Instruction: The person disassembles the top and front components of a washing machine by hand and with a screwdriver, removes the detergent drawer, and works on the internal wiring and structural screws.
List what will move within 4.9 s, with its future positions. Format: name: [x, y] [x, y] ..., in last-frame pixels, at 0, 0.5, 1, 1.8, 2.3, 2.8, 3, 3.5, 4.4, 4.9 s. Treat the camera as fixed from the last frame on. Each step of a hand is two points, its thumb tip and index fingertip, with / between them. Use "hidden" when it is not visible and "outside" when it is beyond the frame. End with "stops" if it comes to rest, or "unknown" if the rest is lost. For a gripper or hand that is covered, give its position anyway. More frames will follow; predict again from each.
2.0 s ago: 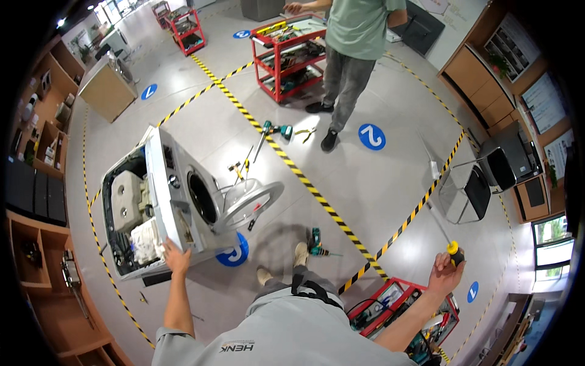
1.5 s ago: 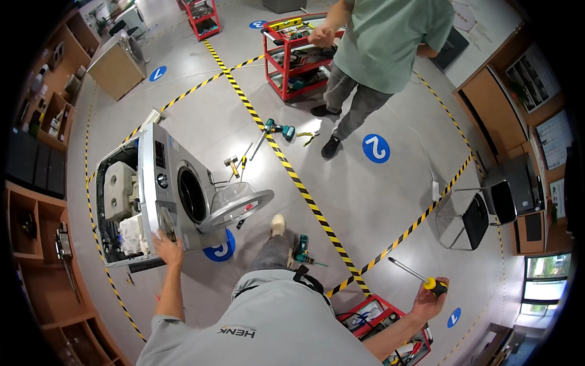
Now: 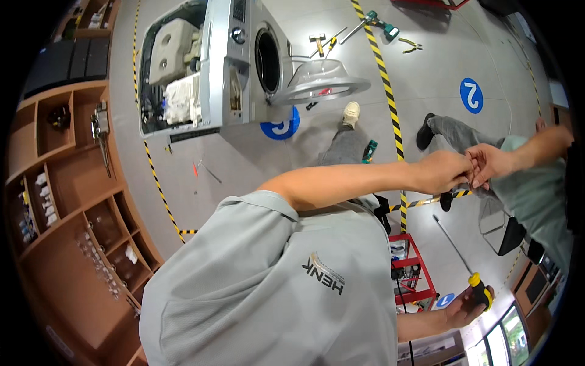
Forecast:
yellow and black screwdriver: [473, 278] [454, 211] [391, 186] [351, 200] [330, 172] [305, 134] [296, 129] [288, 127] [283, 119] [282, 118]
small metal screw: hidden [317, 141] [222, 147] [259, 154] [257, 145] [249, 115] [245, 113] [239, 111] [244, 106] [244, 106]
left hand: [464, 183]/[466, 174] [307, 142]/[323, 133] [213, 149]/[228, 140] [257, 151]/[266, 154] [256, 138]/[264, 140] [231, 104]/[210, 75] [227, 107]/[207, 75] stops
right hand: [482, 308]/[491, 290] [486, 257]/[483, 223] [428, 238]/[426, 190] [368, 232]/[379, 209] [353, 182]/[353, 170] [324, 142]/[324, 131] [314, 137]/[316, 125] [307, 134]/[308, 123] [303, 127]/[305, 115] [299, 122]/[308, 117]

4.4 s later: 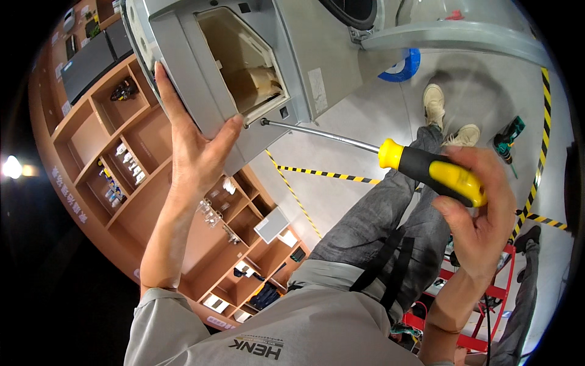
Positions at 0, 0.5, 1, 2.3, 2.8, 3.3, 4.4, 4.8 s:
yellow and black screwdriver: [388, 153] [387, 149] [387, 153] [387, 142] [387, 142] [388, 141] [389, 142] [403, 131]
right hand: [438, 199]/[454, 155] [434, 182]/[461, 155] [433, 192]/[464, 154] [437, 173]/[463, 147] [437, 180]/[459, 142] [436, 179]/[462, 136] [442, 161]/[459, 137] [462, 152]/[470, 133]

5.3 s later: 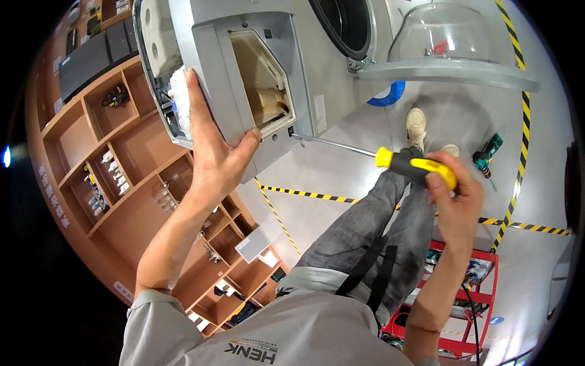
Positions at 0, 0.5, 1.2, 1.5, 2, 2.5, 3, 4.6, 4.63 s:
yellow and black screwdriver: [383, 157] [461, 204] hidden hidden [65, 180] [143, 264] [256, 340] hidden hidden
left hand: [247, 130]/[192, 73] [269, 124]/[211, 67] [268, 204]/[261, 195] [258, 224]/[256, 219] [229, 222]/[229, 218] [161, 163]/[160, 154] [176, 166]/[175, 157] [293, 101]/[227, 65] [298, 93]/[228, 61]
right hand: [422, 176]/[428, 161] [519, 246]/[510, 219] unknown

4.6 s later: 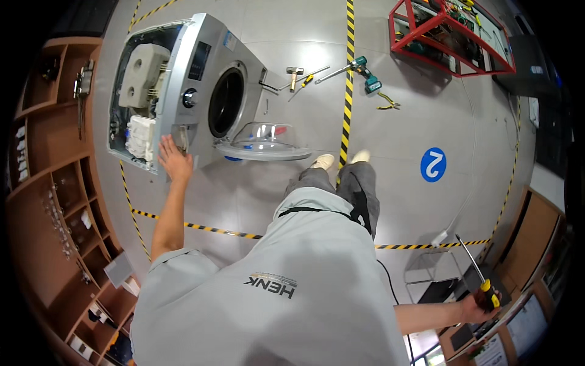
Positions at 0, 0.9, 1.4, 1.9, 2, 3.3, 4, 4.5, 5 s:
yellow and black screwdriver: [485, 285] outside hidden hidden hidden outside outside [222, 60] [231, 110]
white detergent drawer with blue insert: outside outside outside outside outside outside [320, 38] [257, 101] [223, 155]
left hand: [189, 156]/[170, 136] [300, 28]/[289, 28] outside/[213, 2] [269, 8]/[275, 14] outside/[286, 0] outside [376, 11]/[368, 27] [341, 95]/[328, 86] [272, 199]/[265, 175]
right hand: [498, 310]/[500, 297] outside unknown

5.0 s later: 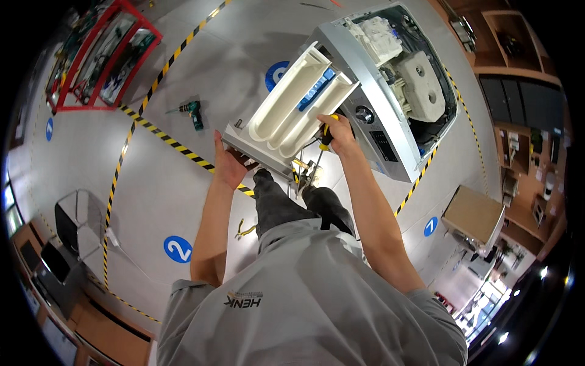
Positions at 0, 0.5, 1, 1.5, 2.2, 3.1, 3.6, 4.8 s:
yellow and black screwdriver: [324, 145] [314, 136] [317, 135] [318, 132] [316, 136] [344, 152] [372, 175] [415, 211]
white detergent drawer with blue insert: [292, 105] [290, 100] [290, 98] [291, 98] [292, 101] [311, 81] [323, 62] [323, 61]
left hand: [219, 132]/[245, 132] [261, 123]/[235, 113] [260, 117]/[238, 108] [264, 116]/[240, 107] [270, 121]/[243, 111] [314, 87]/[277, 86] [340, 63]/[320, 60] [277, 135]/[278, 137]
right hand: [319, 115]/[321, 118] [314, 109]/[314, 112] [317, 105]/[319, 108] [317, 100]/[319, 105] [316, 108]/[319, 108] [350, 120]/[350, 122] [380, 147]/[377, 148] [437, 203]/[440, 201]

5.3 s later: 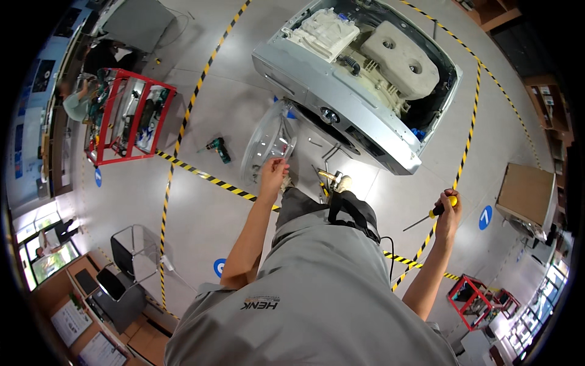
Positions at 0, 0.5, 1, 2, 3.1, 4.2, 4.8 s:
yellow and black screwdriver: [432, 213] [424, 192] [411, 184] [420, 189] [420, 183] [291, 163] [289, 159]
left hand: [283, 159]/[284, 159] [279, 71]/[251, 74] [275, 61]/[271, 68] [289, 65]/[262, 75] [268, 243]/[266, 247] [170, 230]/[174, 231] [174, 111]/[176, 112]
right hand: [445, 193]/[446, 192] [417, 180]/[421, 181] [403, 173]/[409, 176] [410, 179]/[410, 187] [409, 168]/[410, 177] [281, 167]/[290, 165] [279, 159]/[288, 163]

